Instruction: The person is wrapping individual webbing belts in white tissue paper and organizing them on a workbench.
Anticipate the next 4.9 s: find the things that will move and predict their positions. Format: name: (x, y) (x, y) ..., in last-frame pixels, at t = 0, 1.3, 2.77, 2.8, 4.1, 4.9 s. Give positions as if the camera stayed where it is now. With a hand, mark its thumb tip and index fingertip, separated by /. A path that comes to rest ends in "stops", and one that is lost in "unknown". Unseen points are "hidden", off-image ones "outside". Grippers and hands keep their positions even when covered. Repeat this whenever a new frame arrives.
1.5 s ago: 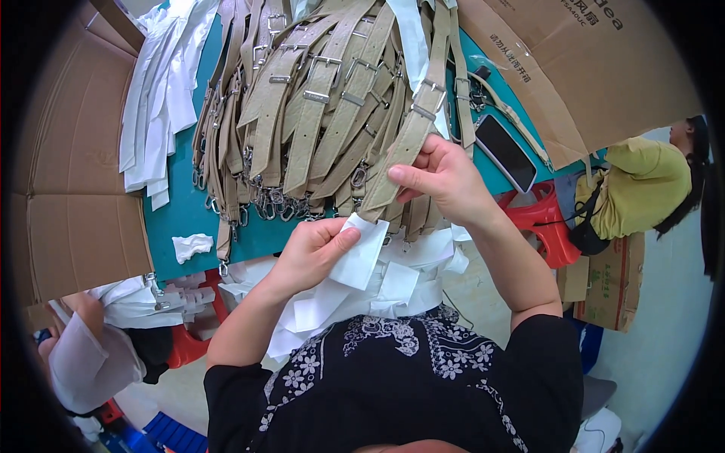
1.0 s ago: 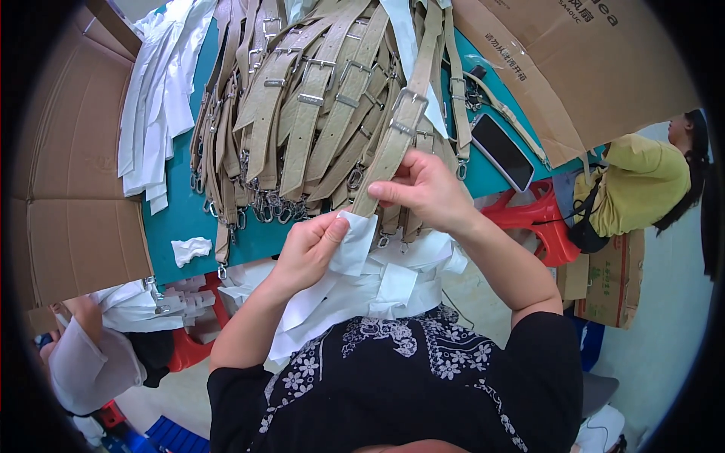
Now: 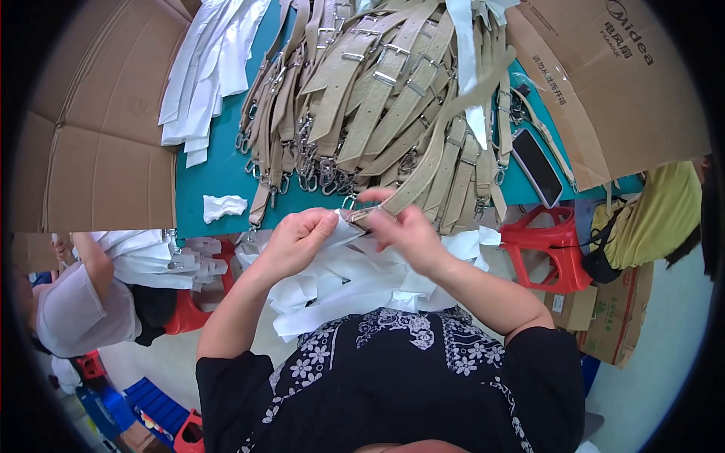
beige strap with metal buckle and clasps: (444, 122) (424, 157) (425, 164) (423, 170) (432, 146) (351, 207)
white tissue paper sleeve: (331, 240) (314, 255) (283, 221) (284, 228) (309, 243) (269, 273)
left hand: (333, 216)/(337, 227) (314, 222)/(318, 238) (196, 294)/(182, 268) (224, 277)/(212, 236) (340, 181)/(337, 187) (261, 244)/(261, 250)
right hand: (366, 215)/(361, 200) (351, 205)/(343, 211) (415, 163)/(406, 148) (401, 174)/(392, 159) (453, 117)/(446, 109) (347, 228)/(343, 208)

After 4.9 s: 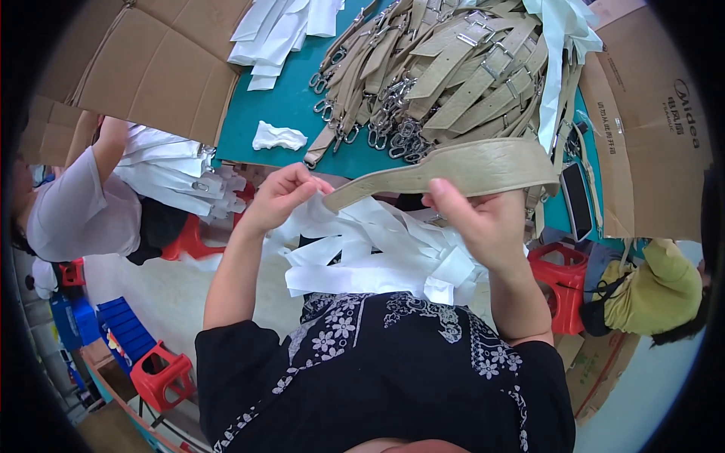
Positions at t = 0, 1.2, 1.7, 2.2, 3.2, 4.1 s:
beige strap with metal buckle and clasps: (442, 170) (425, 181) (402, 202) (399, 176) (401, 182) (371, 182)
white tissue paper sleeve: (312, 217) (331, 207) (322, 206) (329, 209) (331, 194) (324, 199)
left hand: (314, 185)/(311, 192) (348, 171)/(344, 178) (332, 169)/(331, 175) (337, 168)/(338, 168) (342, 173)/(341, 171) (328, 171)/(326, 173)
right hand: (434, 188)/(431, 170) (390, 179)/(394, 186) (371, 192)/(375, 193) (369, 178)/(344, 184) (439, 182)/(430, 179) (347, 199)/(357, 176)

